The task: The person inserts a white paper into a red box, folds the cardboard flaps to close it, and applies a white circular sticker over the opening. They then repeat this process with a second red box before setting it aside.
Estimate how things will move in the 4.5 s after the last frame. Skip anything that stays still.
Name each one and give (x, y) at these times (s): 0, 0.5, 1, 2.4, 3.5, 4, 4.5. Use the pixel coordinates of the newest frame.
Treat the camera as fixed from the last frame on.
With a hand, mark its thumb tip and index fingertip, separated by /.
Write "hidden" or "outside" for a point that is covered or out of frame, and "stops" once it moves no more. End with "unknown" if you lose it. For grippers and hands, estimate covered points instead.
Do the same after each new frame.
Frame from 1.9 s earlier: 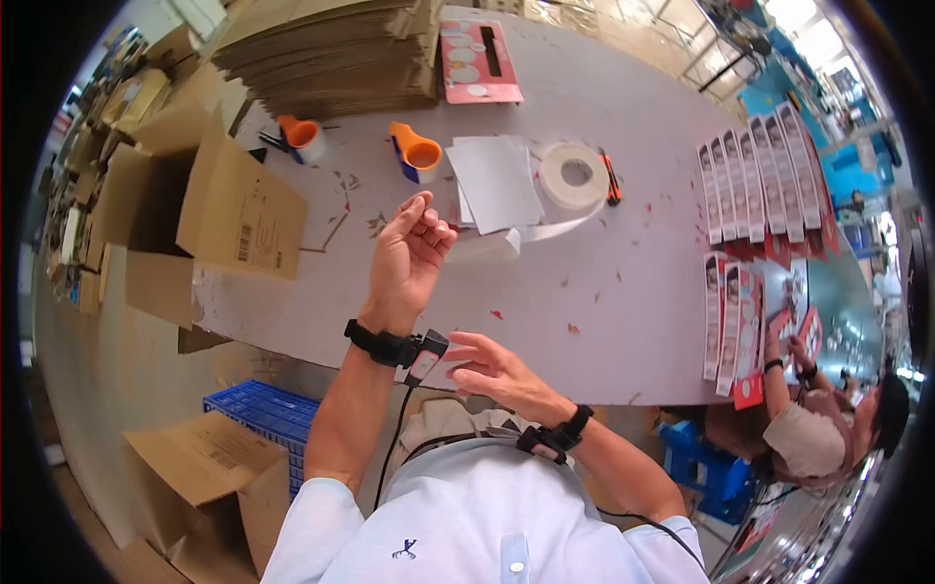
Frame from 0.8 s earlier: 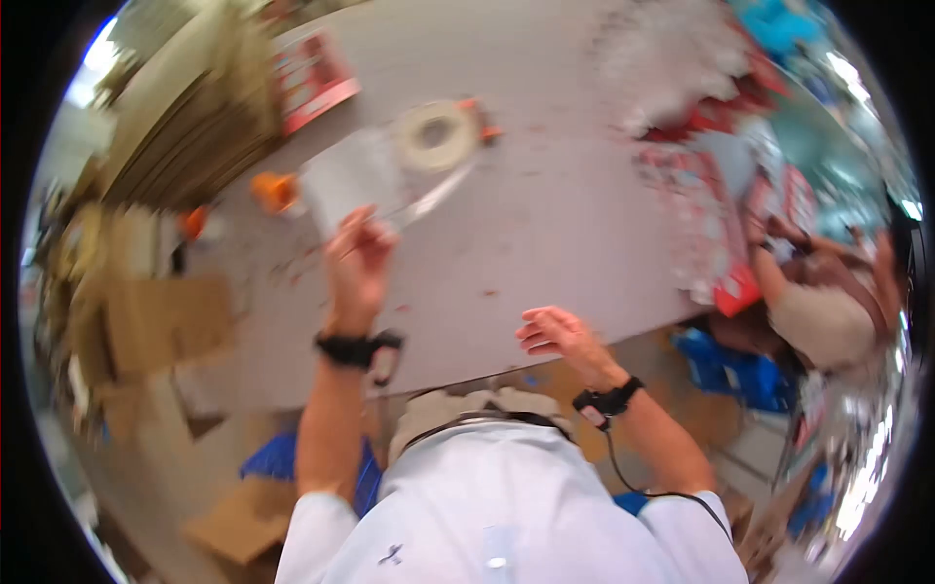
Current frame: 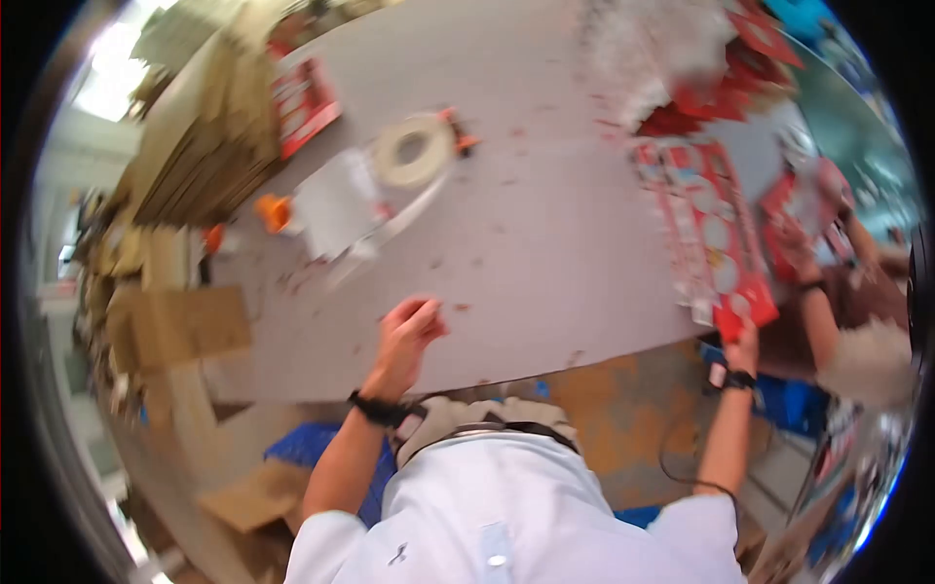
red printed product box: (723, 237) (658, 284) (429, 368) (354, 323) (402, 338) (402, 324) (406, 326)
white paper sheet: (336, 204) (336, 204) (336, 204) (328, 201) (556, 410) (503, 392) (506, 368)
left hand: (431, 304)/(438, 308) (397, 330)/(403, 329) (317, 368)/(312, 356) (308, 334)/(308, 326) (336, 351)/(335, 333) (350, 325)/(333, 292) (349, 337)/(333, 300)
right hand: (738, 305)/(734, 296) (679, 362)/(696, 338) (494, 465)/(476, 449) (356, 197)/(357, 189) (561, 448)/(559, 440) (530, 424)/(527, 412) (524, 392)/(522, 379)

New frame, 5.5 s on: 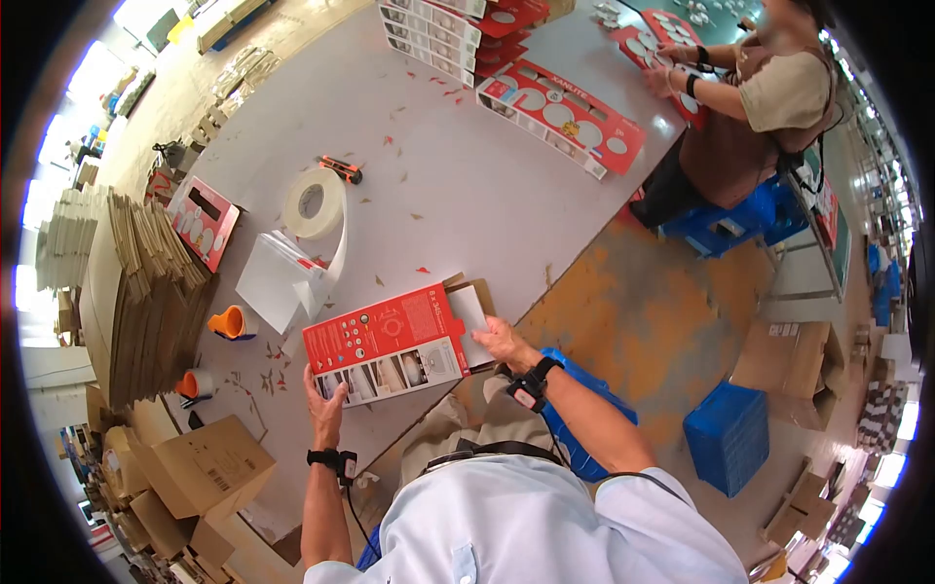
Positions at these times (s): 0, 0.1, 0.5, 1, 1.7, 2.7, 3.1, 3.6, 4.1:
red printed product box: (386, 346) (385, 345) (384, 345) (385, 346) (385, 353) (283, 354) (285, 355) (285, 355) (294, 363)
left hand: (343, 386)/(311, 363) (344, 386)/(313, 363) (339, 385)/(309, 365) (341, 389)/(315, 368) (345, 401)/(318, 386) (254, 394)/(226, 381) (247, 386)/(224, 376) (238, 376)/(228, 376) (310, 430)/(271, 390)
right hand: (469, 334)/(463, 328) (477, 333)/(470, 327) (460, 338)/(454, 333) (466, 327)/(458, 317) (425, 332)/(419, 323) (323, 334)/(312, 281) (334, 317)/(307, 285) (318, 297)/(308, 288) (355, 371)/(312, 320)

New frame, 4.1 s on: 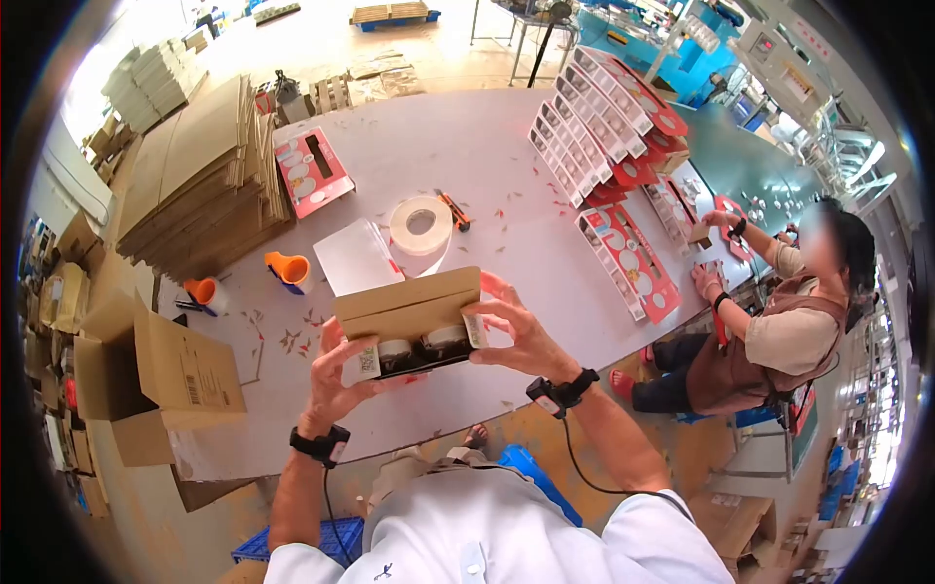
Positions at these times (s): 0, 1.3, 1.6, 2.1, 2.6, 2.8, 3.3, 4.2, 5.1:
left hand: (387, 393)/(377, 343) (367, 361)/(366, 352) (355, 347)/(346, 326) (389, 330)/(374, 293) (387, 329)/(377, 291) (384, 322)/(373, 281) (387, 329)/(380, 287) (391, 313)/(381, 282) (389, 323)/(376, 294)
right hand: (472, 363)/(465, 309) (474, 359)/(465, 337) (441, 335)/(443, 293) (436, 292)/(422, 233) (405, 282)/(389, 273) (401, 267)/(399, 263) (405, 275)/(397, 273) (371, 451)/(365, 422) (344, 441)/(349, 431)

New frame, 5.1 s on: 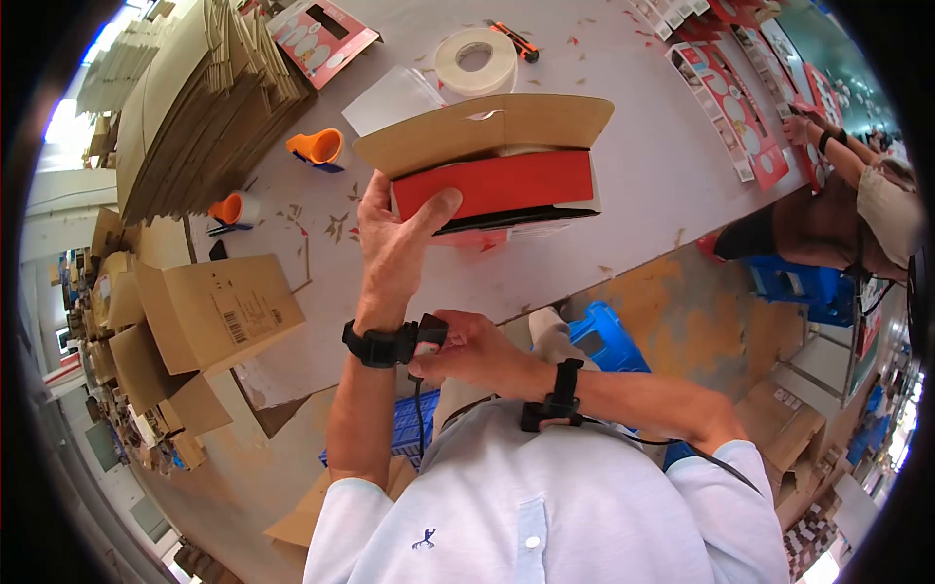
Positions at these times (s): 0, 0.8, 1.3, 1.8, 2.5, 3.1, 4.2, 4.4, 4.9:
red printed product box: (491, 182) (495, 194) (496, 213) (497, 205) (488, 212) (490, 208) (495, 221) (484, 216) (480, 225)
left hand: (454, 193)/(427, 152) (458, 205)/(435, 154) (463, 225)/(434, 164) (455, 226)/(426, 162) (439, 218)/(428, 211) (434, 255)/(411, 249) (569, 345)/(580, 303) (636, 321)/(650, 255) (683, 322)/(700, 278)
right hand: (412, 369)/(418, 351) (414, 396)/(414, 371) (668, 232)/(659, 192) (556, 207)/(551, 148) (563, 210)/(550, 186) (561, 236)/(541, 187) (556, 229)/(543, 182) (557, 212)/(542, 174) (554, 221)/(537, 178)

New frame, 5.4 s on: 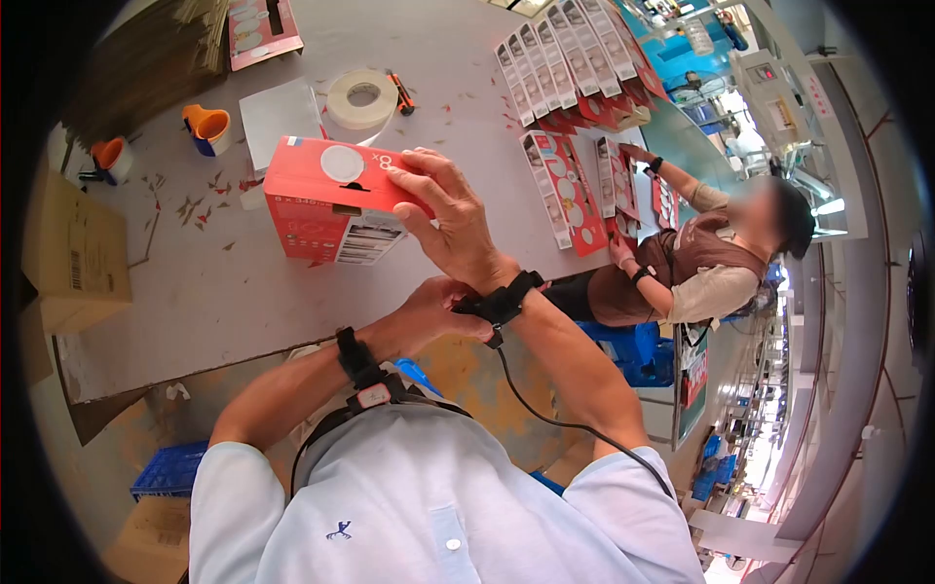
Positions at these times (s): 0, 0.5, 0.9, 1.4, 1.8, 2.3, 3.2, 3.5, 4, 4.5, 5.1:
red printed product box: (339, 197) (344, 196) (361, 195) (350, 195) (355, 198) (355, 190) (355, 190) (357, 191) (358, 180) (360, 178) (365, 176)
left hand: (485, 337)/(497, 307) (492, 335)/(497, 311) (469, 325)/(481, 307) (472, 330)/(477, 308) (299, 196)/(306, 147) (303, 186)/(308, 142) (286, 210)/(316, 157) (331, 205)/(359, 142) (329, 203)/(356, 136) (336, 192)/(357, 136) (339, 196)/(360, 136)
right hand: (391, 212)/(393, 174) (390, 214)/(394, 178) (393, 208)/(399, 174) (392, 216)/(401, 178) (393, 221)/(397, 177) (400, 204)/(405, 168) (405, 223)/(392, 187) (373, 229)/(377, 193) (357, 204)/(371, 201) (357, 210)/(365, 195) (370, 206)/(362, 194)

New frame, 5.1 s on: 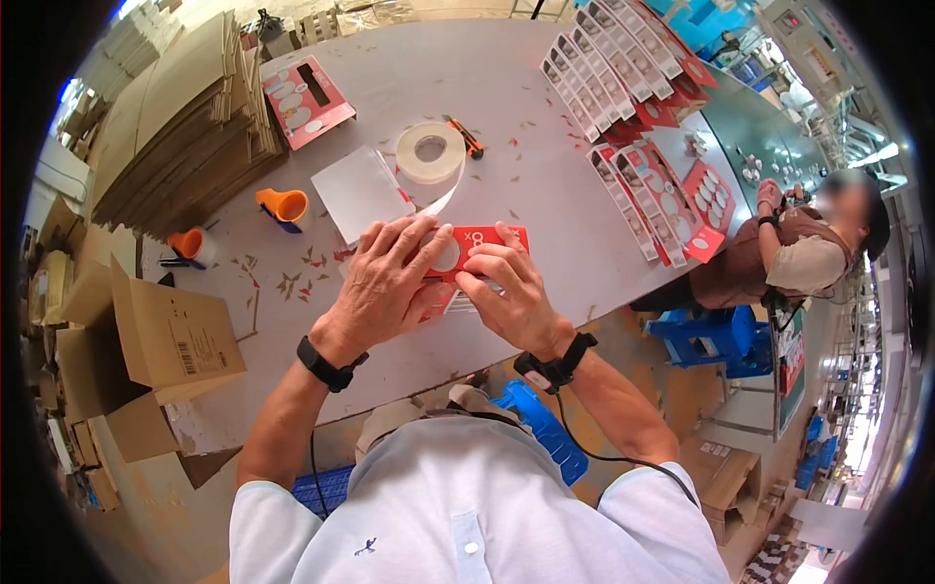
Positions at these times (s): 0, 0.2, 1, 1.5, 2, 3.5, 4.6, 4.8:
red printed product box: (460, 263) (459, 264) (459, 266) (456, 265) (471, 263) (224, 307) (216, 303) (216, 303)
red printed product box: (659, 199) (659, 199) (659, 199) (659, 199) (659, 199) (659, 199) (661, 222) (589, 239)
left hand: (440, 284)/(447, 229) (440, 285)/(445, 233) (444, 290)/(450, 240) (445, 291)/(446, 236) (448, 289)/(450, 247) (223, 306)/(210, 288) (395, 296)/(400, 298) (360, 317)/(364, 315)
right hand: (469, 286)/(461, 281) (468, 286)/(461, 280) (471, 298)/(463, 245) (465, 288)/(462, 279) (476, 299)/(470, 233) (698, 275)/(684, 291) (683, 265)/(685, 257) (612, 323)/(610, 314)

